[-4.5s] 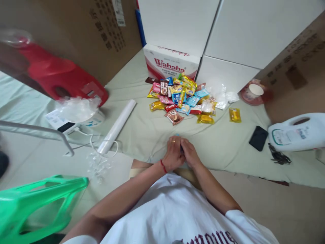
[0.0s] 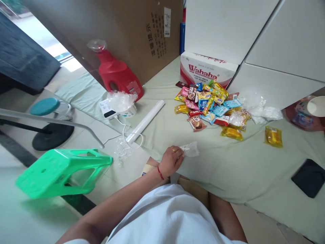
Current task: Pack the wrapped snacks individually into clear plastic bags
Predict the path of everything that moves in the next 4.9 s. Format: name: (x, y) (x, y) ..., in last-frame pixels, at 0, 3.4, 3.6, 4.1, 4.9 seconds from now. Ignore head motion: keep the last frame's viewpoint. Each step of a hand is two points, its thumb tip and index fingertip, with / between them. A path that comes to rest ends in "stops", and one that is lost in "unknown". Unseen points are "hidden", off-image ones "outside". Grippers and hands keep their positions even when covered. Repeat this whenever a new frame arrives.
clear plastic sheet: (189, 149) (186, 148) (192, 154) (190, 163) (192, 157)
left hand: (183, 155)/(184, 157) (182, 154)/(182, 155) (187, 161)/(186, 163) (189, 167)/(187, 159) (183, 144)/(181, 152)

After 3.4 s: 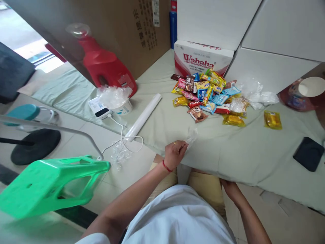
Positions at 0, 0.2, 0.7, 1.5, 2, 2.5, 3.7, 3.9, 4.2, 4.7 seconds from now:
clear plastic sheet: (191, 138) (198, 144) (197, 153) (198, 147) (187, 148) (199, 139) (193, 143) (194, 143) stops
left hand: (187, 145)/(187, 146) (193, 151)/(192, 154) (198, 156)/(193, 149) (188, 134)/(186, 143) (174, 126)/(174, 132) (176, 123)/(175, 130) (186, 147)/(183, 147) (185, 151)/(185, 148) (186, 150)/(184, 147) (185, 146)/(180, 143)

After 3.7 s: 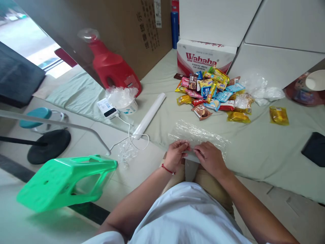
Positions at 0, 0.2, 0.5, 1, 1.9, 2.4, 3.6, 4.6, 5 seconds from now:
clear plastic sheet: (198, 139) (199, 139) (199, 140) (200, 141) (195, 148) (202, 135) (208, 138) (214, 143) (217, 143)
left hand: (192, 143)/(189, 143) (191, 146)/(191, 145) (191, 146)/(189, 144) (191, 142)/(185, 140) (194, 141)/(191, 142) (182, 130)/(177, 129) (185, 147)/(191, 147) (205, 135)/(208, 132) (189, 138)/(192, 130)
right hand: (195, 150)/(194, 152) (196, 146)/(195, 146) (192, 145)/(192, 146) (191, 145)/(193, 146) (194, 140)/(196, 142) (224, 129)/(227, 130) (227, 129)/(232, 131) (228, 173)/(222, 164) (248, 167)/(242, 161)

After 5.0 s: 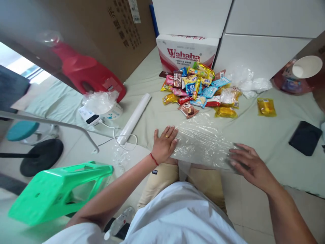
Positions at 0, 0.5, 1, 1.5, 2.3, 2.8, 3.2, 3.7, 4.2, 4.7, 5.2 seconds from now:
clear plastic sheet: (203, 141) (196, 142) (187, 146) (189, 142) (188, 138) (186, 140) (186, 142) (185, 141) (185, 140) (182, 139) (183, 142)
pink snack packet: (179, 92) (179, 92) (179, 92) (179, 92) (179, 92) (187, 88) (185, 130) (190, 128) (182, 134) stops
pink snack packet: (170, 80) (170, 80) (170, 80) (170, 80) (170, 80) (170, 80) (170, 80) (170, 80) (170, 80) (172, 78) (180, 131)
left hand: (175, 138)/(178, 130) (180, 141)/(182, 131) (153, 157)/(155, 148) (178, 134)/(179, 125) (170, 124)/(170, 115) (171, 124)/(170, 115) (168, 123)/(170, 115) stops
right hand: (233, 163)/(229, 158) (205, 137)/(202, 128) (179, 141)/(173, 133) (190, 127)/(183, 123) (202, 93)/(200, 93) (187, 88)/(188, 87) (188, 130)/(193, 124) (187, 135)/(185, 120) (175, 104)/(177, 104) (171, 69)/(174, 71) (189, 129)/(193, 126)

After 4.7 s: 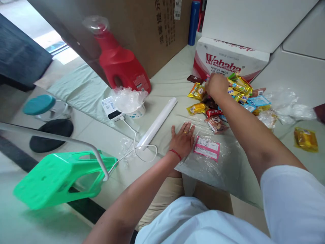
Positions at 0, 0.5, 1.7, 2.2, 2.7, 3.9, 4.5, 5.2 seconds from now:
clear plastic sheet: (207, 156) (207, 159) (208, 160) (204, 154) (207, 154) (213, 150) (213, 148) (208, 149)
pink snack packet: (206, 87) (207, 147) (209, 148) (209, 148) (209, 148) (210, 148) (213, 148) (208, 150)
left hand: (194, 136)/(195, 126) (193, 136)/(196, 126) (183, 146)/(189, 139) (176, 133)/(177, 127) (191, 173)/(197, 160) (204, 164)/(213, 158) (203, 146)/(209, 140) (199, 138)/(189, 122)
right hand: (209, 79)/(210, 80) (221, 150)/(222, 145) (221, 196)/(216, 183) (233, 156)/(227, 156) (229, 149)/(225, 149) (232, 147)/(231, 150) (212, 130)/(213, 129) (213, 150)/(205, 145)

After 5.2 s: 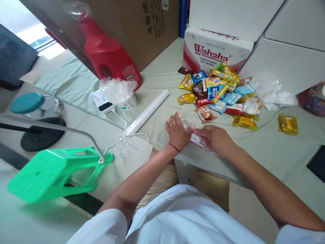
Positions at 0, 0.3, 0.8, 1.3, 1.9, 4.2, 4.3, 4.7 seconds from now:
clear plastic sheet: (197, 136) (193, 135) (204, 138) (209, 139) (215, 141) outside outside outside
pink snack packet: (199, 141) (194, 137) (200, 138) (204, 139) (211, 140) outside outside outside
pink snack packet: (199, 138) (195, 135) (200, 135) (204, 137) (212, 137) outside outside outside
left hand: (189, 126)/(179, 112) (173, 119)/(175, 115) (190, 128)/(187, 132) (202, 136)/(197, 126) (207, 142)/(203, 129) (185, 136)/(186, 132) stops
right hand: (201, 136)/(194, 132) (196, 147)/(188, 140) (199, 147)/(188, 141) (217, 142)/(222, 135) (217, 140)/(214, 141) (324, 114)/(319, 115) unknown

